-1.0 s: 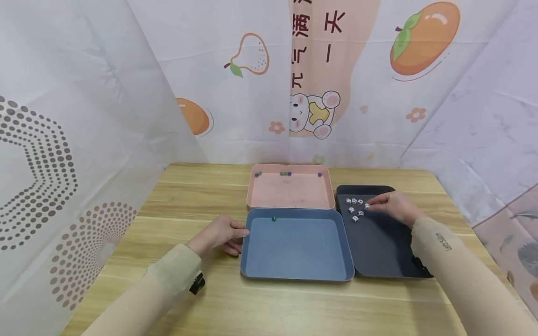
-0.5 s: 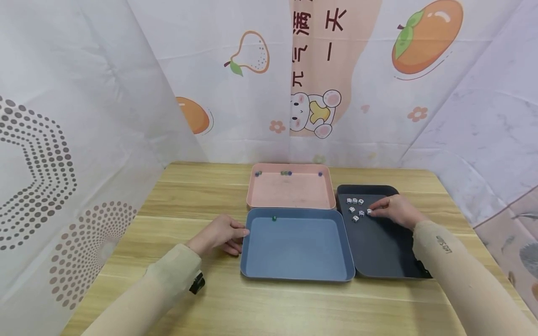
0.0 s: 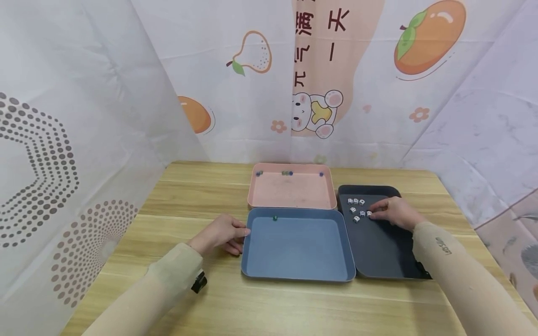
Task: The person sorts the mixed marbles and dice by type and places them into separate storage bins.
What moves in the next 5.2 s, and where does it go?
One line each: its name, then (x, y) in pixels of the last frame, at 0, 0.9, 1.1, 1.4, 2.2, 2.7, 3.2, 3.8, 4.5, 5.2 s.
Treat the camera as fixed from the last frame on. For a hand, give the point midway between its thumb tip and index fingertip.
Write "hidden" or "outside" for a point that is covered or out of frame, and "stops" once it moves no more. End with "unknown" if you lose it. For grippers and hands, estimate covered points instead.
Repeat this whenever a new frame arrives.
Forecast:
green glass marble: (275, 217) (275, 217) (275, 217) hidden hidden hidden (277, 225) (285, 204) (282, 178) hidden
left hand: (247, 233) (262, 209) (271, 207) (280, 210) (275, 220) (277, 223) (277, 225) (284, 205) (280, 179) (276, 178)
right hand: (370, 214) (350, 232) stops

